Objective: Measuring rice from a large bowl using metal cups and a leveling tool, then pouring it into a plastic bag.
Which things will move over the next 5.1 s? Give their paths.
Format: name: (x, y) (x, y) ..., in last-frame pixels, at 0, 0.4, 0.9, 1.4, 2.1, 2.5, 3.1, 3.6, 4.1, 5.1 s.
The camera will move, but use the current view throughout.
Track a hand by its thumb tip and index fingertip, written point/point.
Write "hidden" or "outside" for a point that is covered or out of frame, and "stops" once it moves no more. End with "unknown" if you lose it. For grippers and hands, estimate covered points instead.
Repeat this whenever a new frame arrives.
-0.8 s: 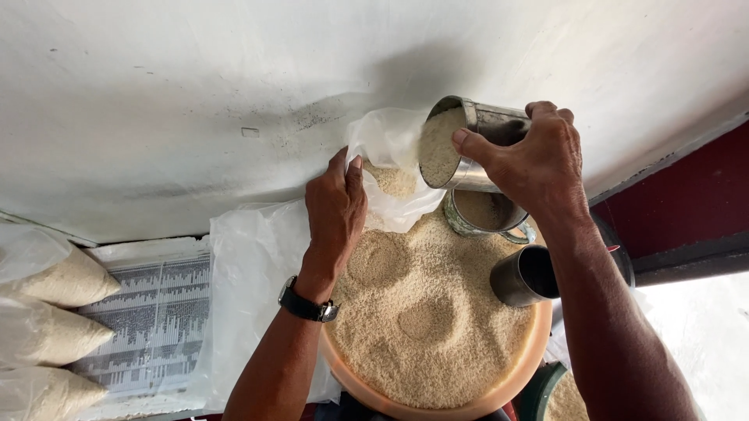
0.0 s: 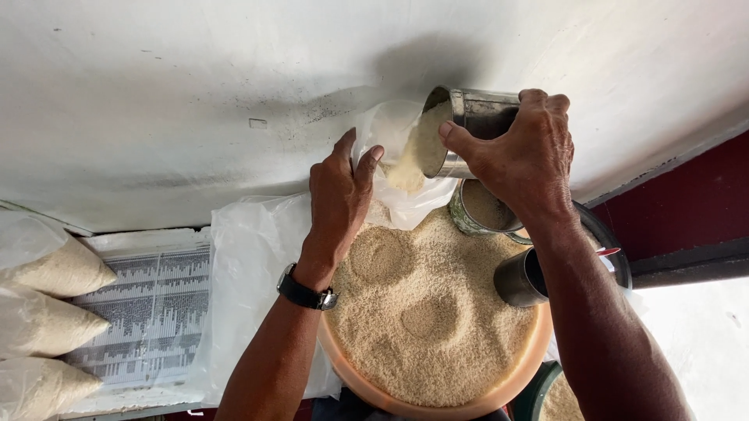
large metal measuring cup: (474, 133) (472, 132) (477, 134) (471, 129) (478, 117) (481, 115) (479, 113) (479, 110) (479, 105) (464, 96)
left hand: (377, 144)/(359, 135) (367, 132)/(364, 130) (366, 137)/(368, 149) (368, 137)/(361, 163) (370, 135)/(355, 167) (369, 134)/(354, 167) (369, 133)/(359, 162) stops
right hand: (441, 126)/(519, 98) (438, 130)/(520, 97) (444, 137)/(514, 109) (433, 133)/(504, 103) (433, 132)/(509, 89) (430, 129)/(511, 91) (432, 131)/(512, 90) (429, 132)/(505, 90) (426, 136)/(506, 87) (420, 153)/(487, 83)

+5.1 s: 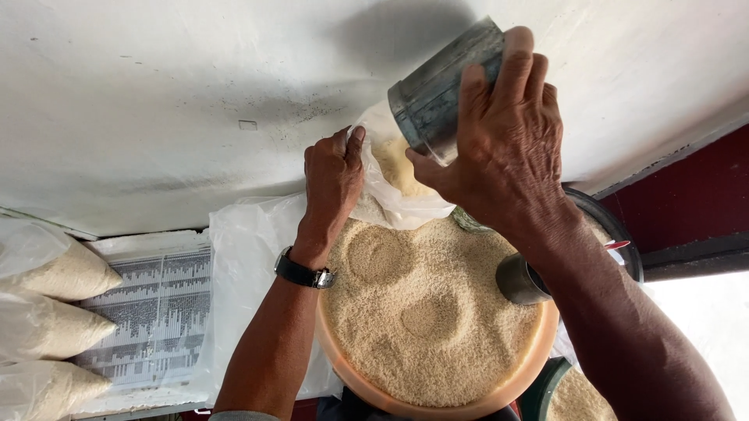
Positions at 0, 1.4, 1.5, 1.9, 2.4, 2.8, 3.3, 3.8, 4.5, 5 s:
large metal measuring cup: (453, 90) (419, 313) stops
translucent plastic bag of rice: (396, 172) (410, 173) (410, 170) (407, 174) (404, 163) (410, 154) (413, 158) (413, 158) (406, 159) (401, 182)
left hand: (360, 129)/(348, 157) (356, 137)/(353, 144) (354, 138)/(352, 145) (369, 168)/(349, 167) (339, 119)/(350, 124) (338, 104)/(349, 115) (344, 128)/(345, 142) (349, 246)/(355, 241) (378, 170)/(367, 130) (363, 156)/(373, 152)
right hand: (410, 151)/(475, 75) (464, 245)/(464, 244) (465, 190)/(463, 211) (454, 164)/(448, 184) (472, 136)/(464, 164) (469, 126)/(473, 165) (500, 145)/(483, 174) (446, 226)/(461, 199) (461, 151)/(458, 145) (389, 175)/(388, 116)

